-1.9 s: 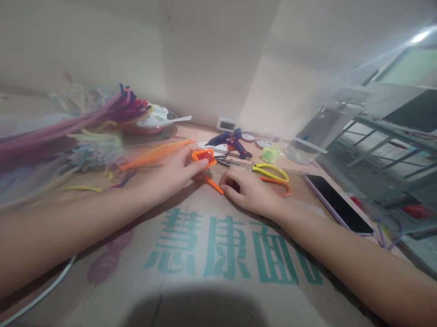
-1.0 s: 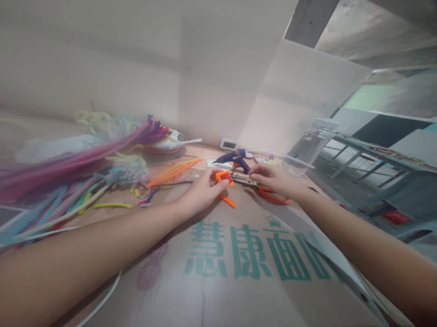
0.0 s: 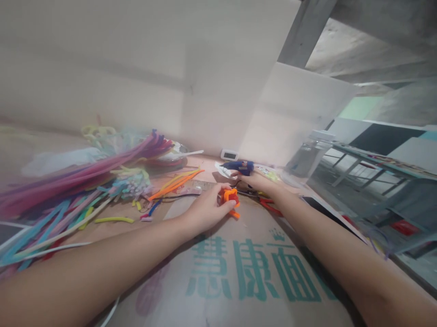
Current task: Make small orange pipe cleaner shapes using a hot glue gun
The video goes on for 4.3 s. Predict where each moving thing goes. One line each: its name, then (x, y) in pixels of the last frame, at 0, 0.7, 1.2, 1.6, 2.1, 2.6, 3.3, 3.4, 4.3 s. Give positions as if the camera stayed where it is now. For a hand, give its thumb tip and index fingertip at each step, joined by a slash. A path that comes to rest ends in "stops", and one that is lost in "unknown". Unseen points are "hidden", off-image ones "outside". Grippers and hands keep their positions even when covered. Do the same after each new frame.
blue hot glue gun: (240, 167) (252, 161) (277, 191) (274, 202) stops
orange and red pipe cleaner shape: (230, 196) (227, 191) stops
left hand: (235, 202)/(233, 192) (233, 192)/(231, 187) (227, 182)/(228, 187) (229, 188)/(230, 187) stops
right hand: (237, 177)/(233, 176) (243, 171)/(238, 166) (268, 194)/(260, 205) (261, 208)/(264, 214) stops

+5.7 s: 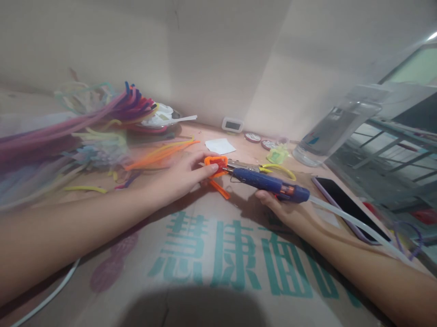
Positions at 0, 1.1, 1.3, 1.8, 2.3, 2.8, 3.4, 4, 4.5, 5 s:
blue hot glue gun: (270, 184) (271, 185) (270, 186) (269, 185) (271, 183) (268, 183) (269, 183) (268, 179) (272, 152) (237, 136)
orange and red pipe cleaner shape: (216, 165) (215, 164) (215, 164) (214, 163) (215, 163) (216, 164) (216, 164) (210, 159) (221, 174) (222, 173)
left hand: (222, 168)/(224, 164) (221, 165)/(223, 165) (221, 165)/(221, 165) (218, 164)/(221, 164) (219, 164)/(221, 163) (221, 167)/(224, 164) (222, 167)/(224, 166) (216, 155)/(216, 157) (227, 174)/(228, 171) (228, 172)/(228, 172)
right hand: (254, 189)/(259, 194) (254, 187)/(261, 195) (252, 188)/(260, 196) (251, 187)/(261, 196) (252, 189)/(260, 193) (254, 186)/(261, 192) (256, 186)/(264, 193) (255, 181)/(264, 192) (266, 154)/(262, 166) (237, 146)/(240, 148)

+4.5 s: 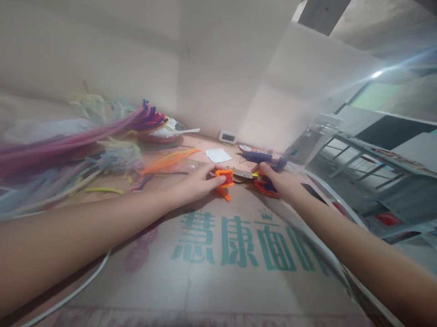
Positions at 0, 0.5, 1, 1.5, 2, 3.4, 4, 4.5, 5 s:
blue hot glue gun: (263, 161) (234, 147) stops
orange and red pipe cleaner shape: (224, 178) (225, 177) (215, 163) (215, 163) (213, 164) (221, 178) (220, 181) stops
short orange pipe cleaner piece: (225, 194) (225, 194) (225, 194) (216, 194) (233, 167) (244, 161) (231, 168) (225, 172) (236, 165)
left hand: (230, 178)/(229, 176) (230, 176)/(229, 176) (220, 160)/(218, 164) (218, 160)/(219, 163) (216, 160)/(217, 163) (224, 178)/(223, 172) (228, 180)/(226, 175) (225, 175)/(222, 182) (223, 174)/(220, 172)
right hand: (258, 162)/(255, 172) (233, 155)/(235, 157) (243, 164)/(242, 157) (219, 194)/(223, 196) (234, 173)/(229, 167) (240, 167)/(241, 169) (232, 173)/(232, 177) (225, 181)/(226, 185) (234, 171)/(235, 175)

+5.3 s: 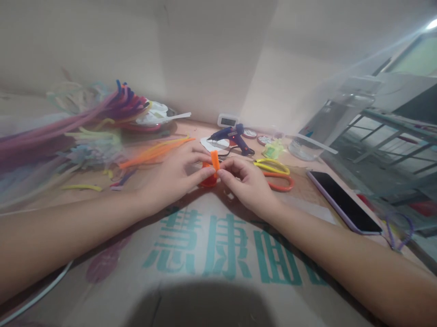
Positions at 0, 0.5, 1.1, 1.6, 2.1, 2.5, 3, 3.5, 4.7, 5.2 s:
left hand: (215, 169)/(216, 169) (207, 156)/(206, 169) (209, 168)/(211, 175) (206, 168)/(209, 172) (213, 169)/(209, 171) (214, 168)/(214, 170) (195, 144)/(200, 159) (215, 168)/(213, 167) (196, 152)/(199, 165) (200, 146)/(198, 159)
right hand: (216, 172)/(218, 175) (217, 173)/(219, 177) (214, 175)/(216, 177) (216, 175)/(218, 179) (217, 174)/(218, 178) (218, 173)/(219, 177) (218, 172)/(221, 176) (218, 171)/(219, 176) (218, 172)/(220, 175) (222, 163)/(225, 168)

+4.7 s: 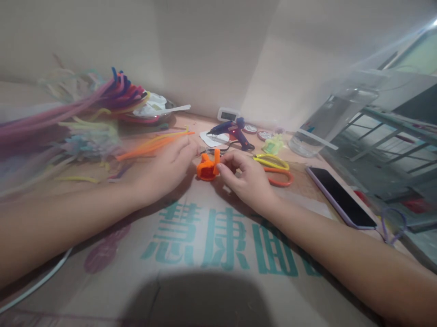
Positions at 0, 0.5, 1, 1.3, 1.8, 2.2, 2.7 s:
right hand: (218, 166)/(219, 169) (222, 157)/(225, 161) (221, 159)/(223, 163) (221, 160)/(223, 163) (217, 164)/(218, 170) stops

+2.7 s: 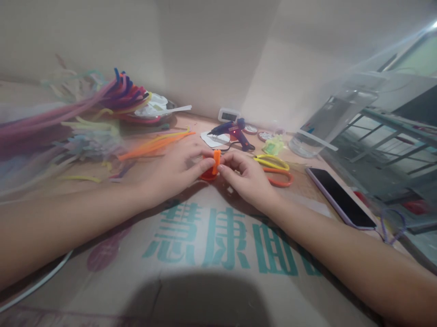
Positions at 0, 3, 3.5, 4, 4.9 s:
orange and red pipe cleaner shape: (209, 171) (212, 164) (211, 166) (211, 158) (213, 156)
short orange pipe cleaner piece: (216, 161) (221, 158) (214, 157) (208, 151) (203, 156)
left hand: (214, 160)/(215, 167) (215, 165)/(213, 159) (217, 164)/(213, 159) (211, 153)/(209, 150) (211, 159)/(204, 156)
right hand: (218, 168)/(218, 170) (221, 162)/(223, 164) (217, 164)/(223, 166) (223, 155)/(224, 167) (213, 166)/(218, 169)

